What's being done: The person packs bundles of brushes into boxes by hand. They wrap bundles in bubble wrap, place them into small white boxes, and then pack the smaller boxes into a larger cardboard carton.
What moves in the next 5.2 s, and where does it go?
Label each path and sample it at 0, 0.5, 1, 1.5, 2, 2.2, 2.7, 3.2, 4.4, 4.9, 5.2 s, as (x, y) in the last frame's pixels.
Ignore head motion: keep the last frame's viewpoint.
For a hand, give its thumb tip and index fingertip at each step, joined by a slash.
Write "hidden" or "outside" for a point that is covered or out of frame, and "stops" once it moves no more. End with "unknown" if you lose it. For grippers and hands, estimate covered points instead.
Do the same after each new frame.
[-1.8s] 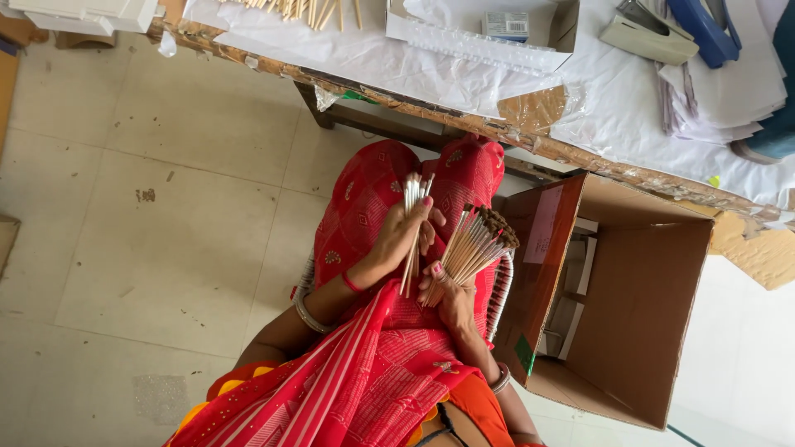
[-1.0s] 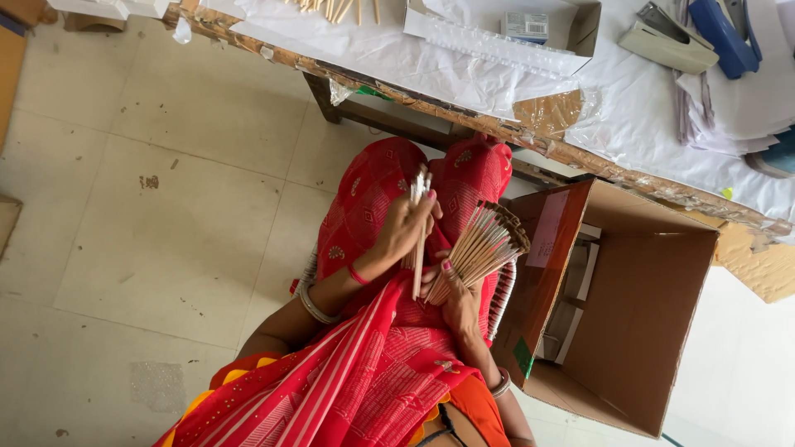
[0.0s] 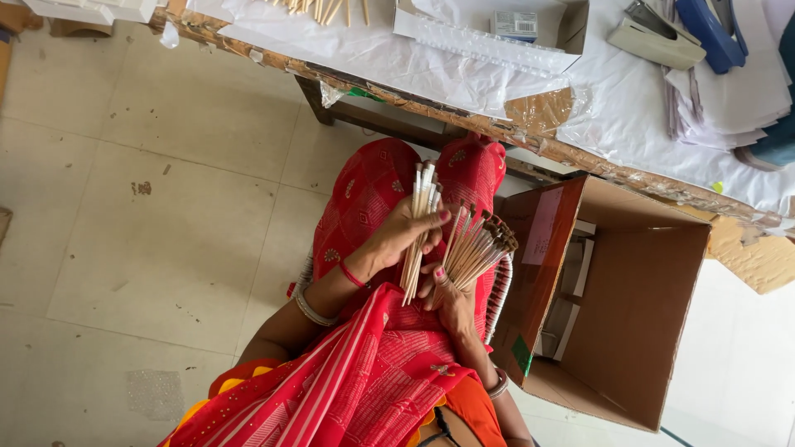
bundle of wooden paintbrushes: (450, 246) (447, 247) (442, 248) (439, 247) (436, 245) (439, 249) (436, 247) (434, 245) (419, 230) (422, 231) (428, 234)
left hand: (442, 214)/(439, 218) (449, 220)/(447, 213) (457, 232)/(452, 227) (438, 212)/(429, 216) (448, 220)/(441, 219) (457, 233)/(451, 229) (459, 239)/(454, 237) (458, 235)/(454, 228) (442, 227)/(437, 222) (444, 225)/(440, 228) (455, 237)/(450, 230)

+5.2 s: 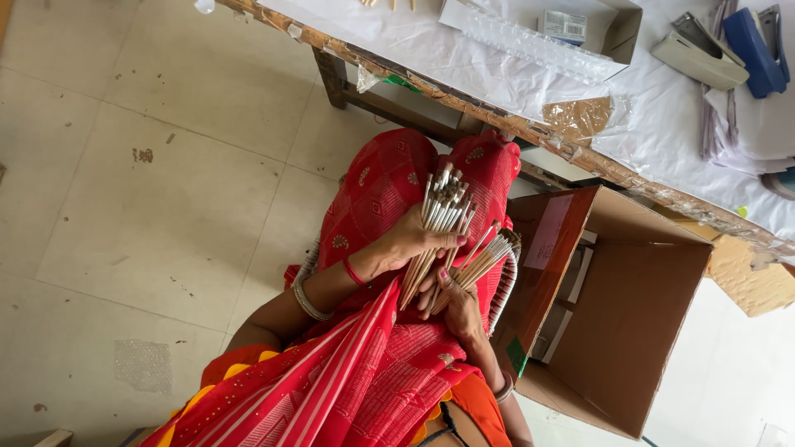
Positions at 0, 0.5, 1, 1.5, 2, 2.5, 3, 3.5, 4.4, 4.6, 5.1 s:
bundle of wooden paintbrushes: (434, 236) (442, 240) (446, 241) (447, 242) (435, 239) (426, 226) (392, 234) (359, 208) (331, 192) (318, 180) (342, 131)
left hand: (462, 242)/(457, 234) (468, 250)/(460, 245) (474, 247)/(475, 232) (474, 253)/(474, 241) (464, 243)/(464, 229) (455, 229)/(454, 218) (415, 234)/(409, 237) (381, 198)/(379, 190) (346, 172)/(338, 165) (328, 157)/(317, 151) (360, 106)/(370, 110)
right hand: (447, 269)/(425, 285) (455, 281)/(421, 299) (456, 282)/(432, 295) (458, 283)/(427, 308) (454, 282)/(431, 308) (469, 272)/(451, 265) (518, 13)/(499, 45) (470, 119)/(446, 120) outside outside (401, 177)/(399, 168)

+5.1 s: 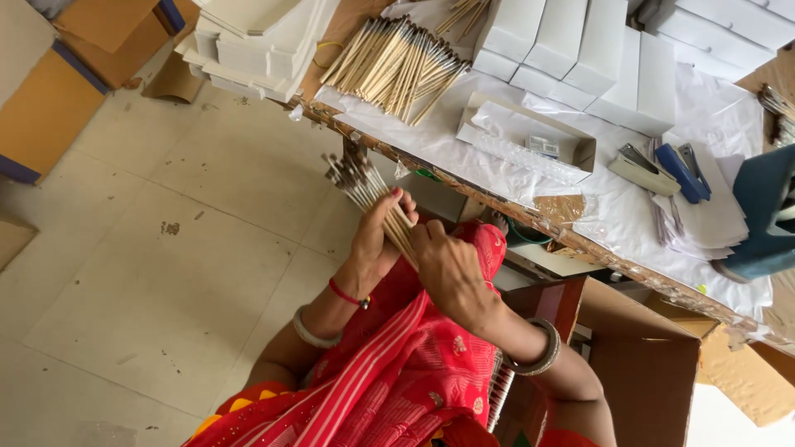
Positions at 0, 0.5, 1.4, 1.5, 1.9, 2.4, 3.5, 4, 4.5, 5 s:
bundle of wooden paintbrushes: (383, 209) (482, 117) (535, 112) (523, 123) (554, 140) (565, 169) stops
bundle of wooden paintbrushes: (412, 77) (412, 77) (412, 77) (412, 77) (412, 77) (413, 95) (518, 310) (484, 371) (493, 339) (491, 345)
small blue and white staple box: (543, 148) (543, 148) (483, 78) (481, 68) (549, 141) (634, 231) (654, 230) stops
left hand: (396, 193)/(402, 196) (479, 143)/(494, 128) (465, 64)/(473, 55) (464, 72)/(462, 38) (541, 118)/(551, 77) (445, 100)/(409, 64) (492, 365)/(492, 357) (532, 367)/(543, 357) (487, 324)/(489, 314) (469, 304)/(469, 314)
right hand: (425, 245)/(424, 238) (558, 215)/(579, 183) (530, 137)/(548, 118) (530, 136)/(543, 116) (608, 149)/(607, 138) (637, 224)/(640, 220) (504, 341)/(495, 312) (463, 359)/(468, 339) (467, 350)/(469, 338) (457, 355)/(456, 351)

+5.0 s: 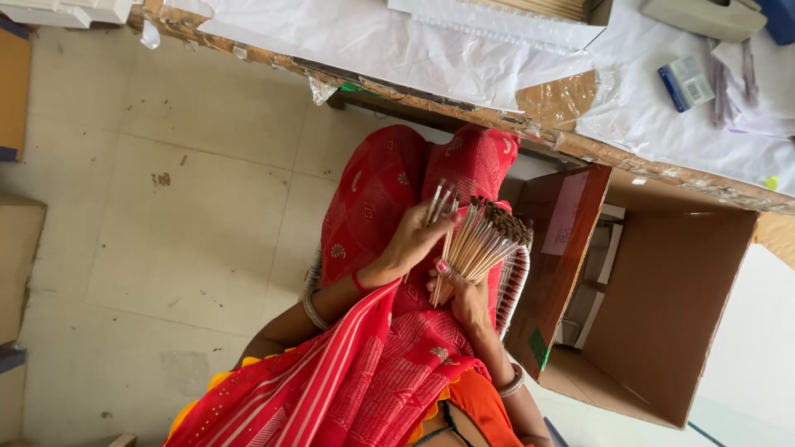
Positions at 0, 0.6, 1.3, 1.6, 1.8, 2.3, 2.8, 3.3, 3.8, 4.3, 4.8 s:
left hand: (444, 208)/(449, 218) (439, 199)/(444, 214) (463, 211)/(458, 220) (447, 193)/(458, 204) (461, 212)/(457, 224) (456, 210)/(447, 221) (456, 205)/(456, 215) (454, 195)/(449, 210) (458, 203)/(452, 200) (471, 214)/(465, 208) (469, 225)/(463, 221)

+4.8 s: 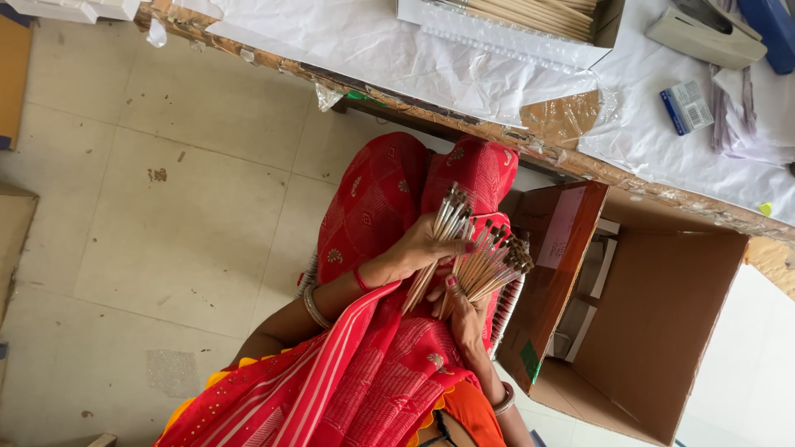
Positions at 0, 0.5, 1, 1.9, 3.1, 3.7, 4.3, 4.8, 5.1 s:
left hand: (466, 243)/(460, 239) (459, 233)/(455, 232) (464, 237)/(458, 233) (475, 254)/(469, 253) (469, 244)/(463, 238) (475, 240)/(472, 226) (486, 253)/(484, 242) (480, 250)/(476, 234) (489, 256)/(488, 241)
right hand: (451, 277)/(441, 273) (452, 281)/(443, 278) (455, 278)/(447, 272) (462, 283)/(452, 281) (462, 285)/(449, 284) (468, 284)/(451, 293) (471, 287)/(450, 298) (473, 294)/(447, 307) (474, 295)/(449, 311)

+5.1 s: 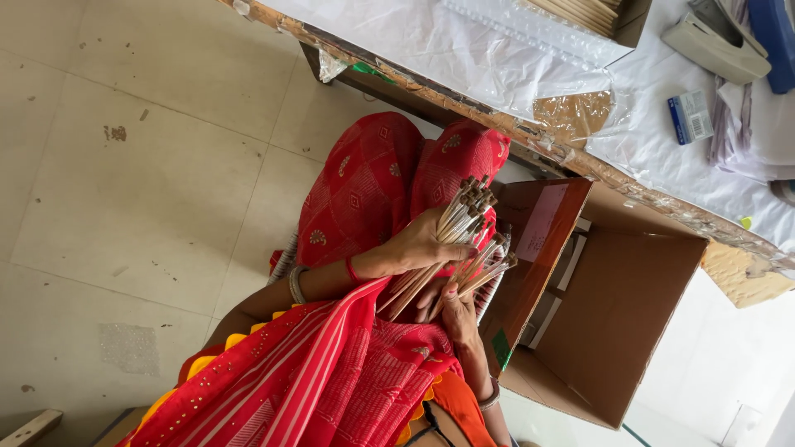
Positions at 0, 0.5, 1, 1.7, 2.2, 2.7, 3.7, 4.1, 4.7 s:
bundle of wooden paintbrushes: (447, 243) (441, 237) (369, 237) outside outside outside outside (521, 13) (485, 29)
white paper slip: hidden hidden hidden hidden outside (683, 138) (491, 27) (543, 48) hidden
left hand: (475, 251)/(475, 235) (466, 243)/(464, 225) (386, 242)/(388, 229) outside outside outside outside (511, 61)/outside (467, 44)/outside
right hand: (452, 287)/(425, 301) (454, 281)/(422, 294) (395, 159)/(381, 136) (337, 375)/(329, 368) (721, 299)/(698, 298) (706, 117)/(703, 118) (519, 49)/(526, 38) (605, 44)/(572, 40) (459, 84)/outside

